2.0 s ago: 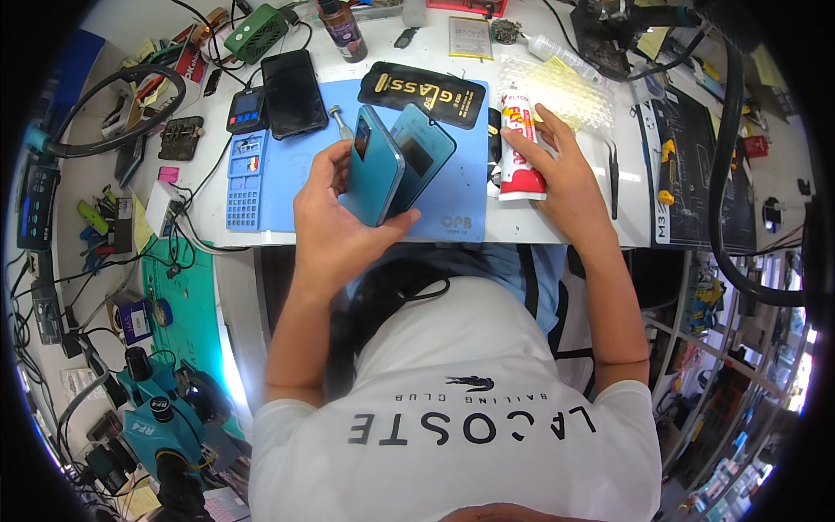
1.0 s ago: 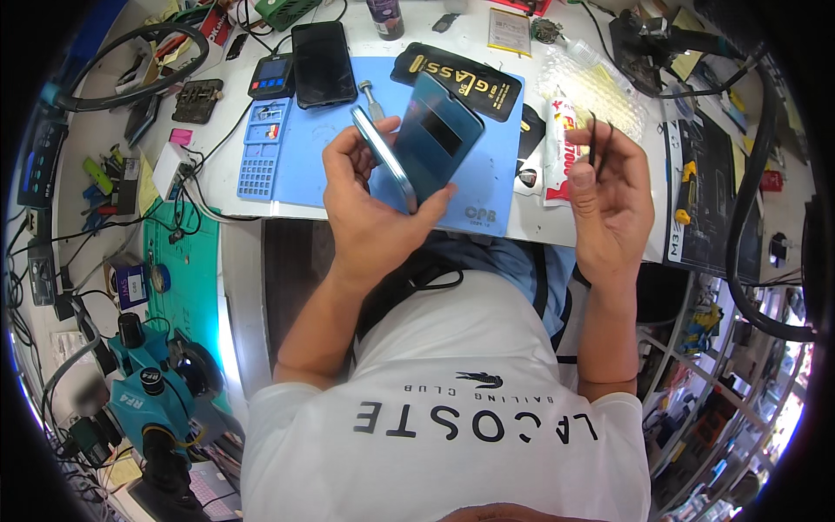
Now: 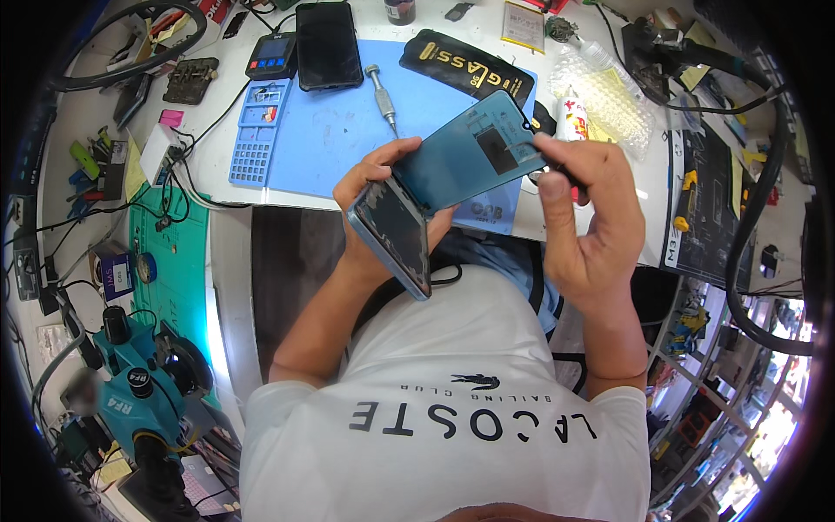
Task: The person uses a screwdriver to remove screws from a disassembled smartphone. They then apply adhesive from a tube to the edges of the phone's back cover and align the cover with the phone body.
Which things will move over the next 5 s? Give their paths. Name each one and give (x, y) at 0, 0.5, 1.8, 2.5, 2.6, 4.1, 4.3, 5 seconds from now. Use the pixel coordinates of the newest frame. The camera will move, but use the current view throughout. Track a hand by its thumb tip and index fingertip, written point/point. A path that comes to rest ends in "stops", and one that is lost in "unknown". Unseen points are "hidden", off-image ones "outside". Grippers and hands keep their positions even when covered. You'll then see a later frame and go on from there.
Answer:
black tweezers: (564, 170) (502, 205) (497, 206) (495, 214) (495, 214) (495, 227) stops
right hand: (541, 176)/(540, 141) (484, 230)/(472, 208) (492, 229)/(478, 211) (487, 236)/(474, 218) (486, 236)/(473, 217) (479, 241)/(470, 215) stops

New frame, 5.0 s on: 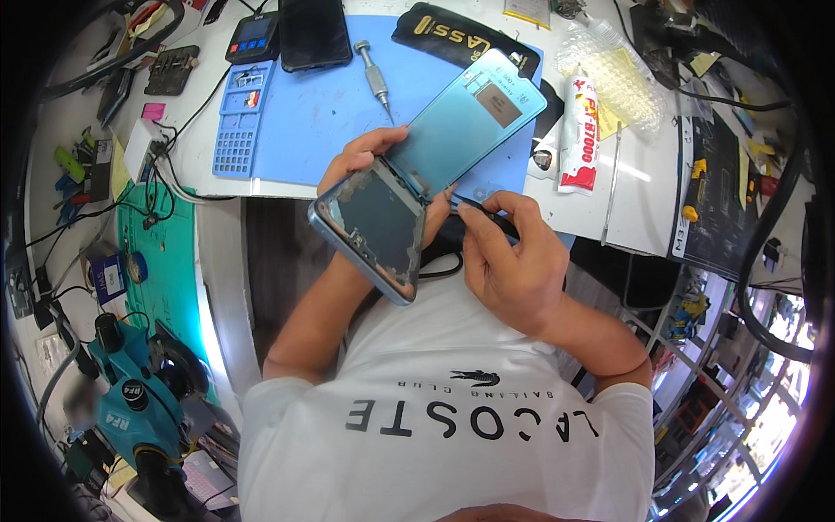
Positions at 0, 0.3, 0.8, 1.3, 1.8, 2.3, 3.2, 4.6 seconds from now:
opened blue smartphone with attached panel: (408, 176) (412, 175) (399, 195) (390, 208) (389, 207) (390, 207) (392, 203) (381, 202)
black tweezers: (496, 219) (557, 172) (566, 162) (525, 153) (522, 157) (520, 152) (488, 126) (505, 151)
left hand: (453, 192)/(399, 138) (449, 190)/(398, 139) (423, 207)/(365, 167) (406, 223)/(356, 196) (408, 225)/(357, 197) (406, 221)/(362, 192) (405, 220)/(367, 189) (416, 216)/(351, 182)
right hand: (481, 231)/(473, 205) (541, 176)/(553, 152) (540, 154)/(550, 131) (509, 149)/(510, 126) (506, 151)/(507, 125) (501, 147)/(502, 120) (484, 133)/(469, 115) (503, 162)/(496, 132)

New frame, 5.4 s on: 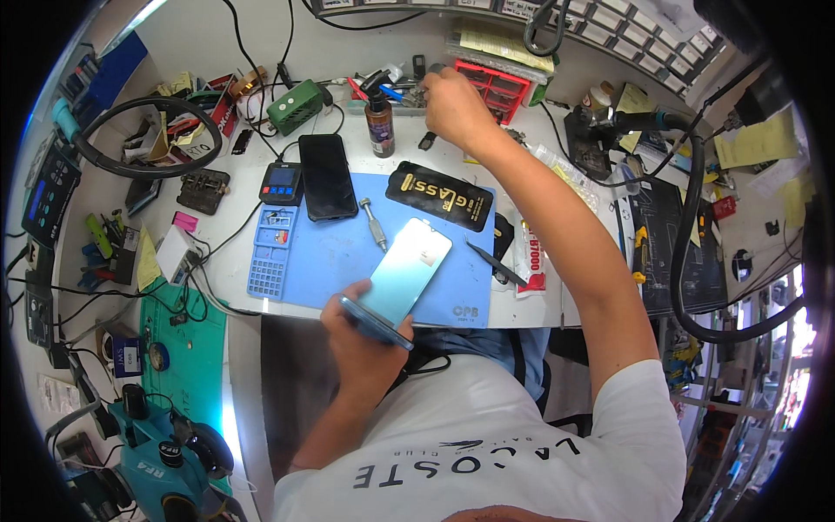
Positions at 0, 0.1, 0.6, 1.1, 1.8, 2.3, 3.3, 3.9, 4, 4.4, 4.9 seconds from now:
opened blue smartphone with attached panel: (389, 303) (387, 304) (395, 303) (394, 301) (393, 302) (394, 302) (384, 317) stops
thin metal blade tool: hidden hidden hidden hidden hidden hidden (447, 126) (434, 326) stops
left hand: (408, 323)/(354, 298) (410, 323)/(356, 299) (410, 320)/(358, 302) (409, 320)/(359, 302) (410, 321)/(358, 303) (409, 321)/(358, 305) (409, 324)/(357, 311) stops
right hand: (430, 103)/(426, 92) (420, 98)/(413, 88) (400, 106)/(403, 92) (396, 96)/(405, 91) (403, 99)/(398, 91) (387, 106)/(379, 94) (463, 128)/(457, 114) (439, 342)/(422, 325) (438, 342)/(422, 326) (436, 342)/(420, 324) (436, 344)/(419, 319)

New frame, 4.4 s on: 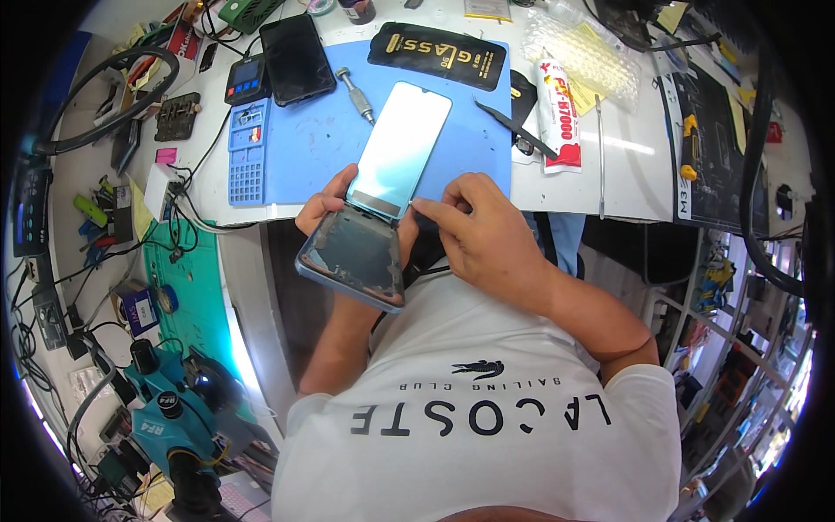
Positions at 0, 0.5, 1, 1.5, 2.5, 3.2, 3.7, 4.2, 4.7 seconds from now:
red and white adhesive tube: (560, 116) (560, 116) (560, 116) (560, 116) (560, 116) (642, 96) (566, 23) (591, 61) (537, 38)
thin metal blade tool: (441, 205) (441, 204) (449, 200) (441, 126) hidden (638, 153) stops
bubble wrap piece: (587, 60) (587, 60) (587, 60) (587, 60) (589, 58) (614, 80) stops
right hand: (446, 228)/(424, 206) (447, 230)/(422, 200) (444, 219)/(415, 192) (443, 155)/(416, 126) (632, 97)/(624, 59) (643, 93)/(638, 82) (584, 7)/(557, 16) (604, 38)/(583, 44) (540, 11)/(529, 21)

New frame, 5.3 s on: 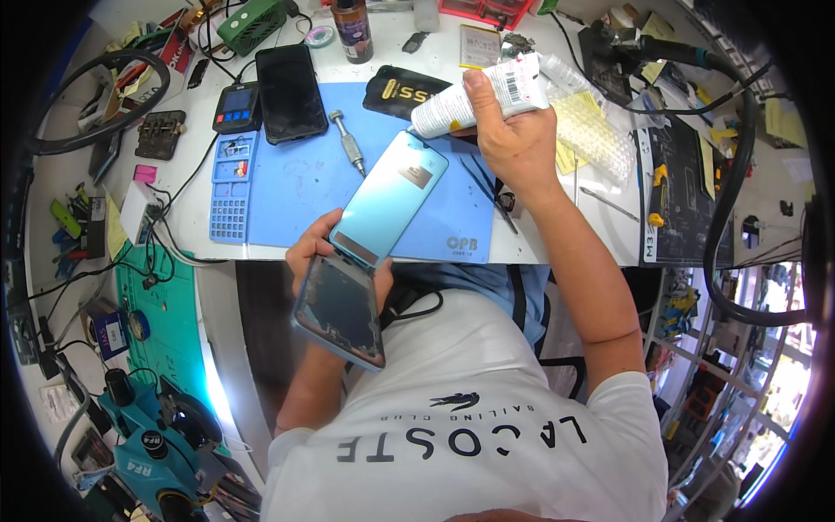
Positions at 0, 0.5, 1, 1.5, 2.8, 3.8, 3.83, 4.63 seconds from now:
red and white adhesive tube: (480, 98) (486, 106) (467, 101) (441, 128) (412, 161) (477, 104) stops
right hand: (470, 76)/(464, 89) (476, 83)/(472, 92) (455, 80)/(457, 90) (429, 106)/(433, 114) (394, 145)/(401, 150) (470, 81)/(466, 94) stops

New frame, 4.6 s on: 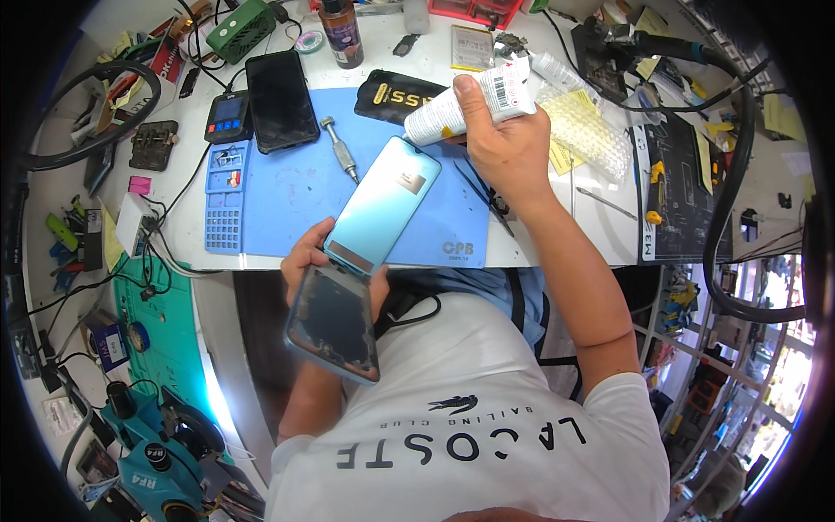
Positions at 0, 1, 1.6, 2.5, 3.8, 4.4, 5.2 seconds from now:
red and white adhesive tube: (470, 104) (491, 129) (489, 133) (506, 137) (463, 229) (507, 170) (517, 165)
right hand: (459, 83)/(458, 97) (484, 101)/(474, 111) (481, 109)/(476, 117) (499, 115)/(497, 122) (452, 210)/(449, 212) (500, 150)/(499, 151) (512, 144)/(511, 144)

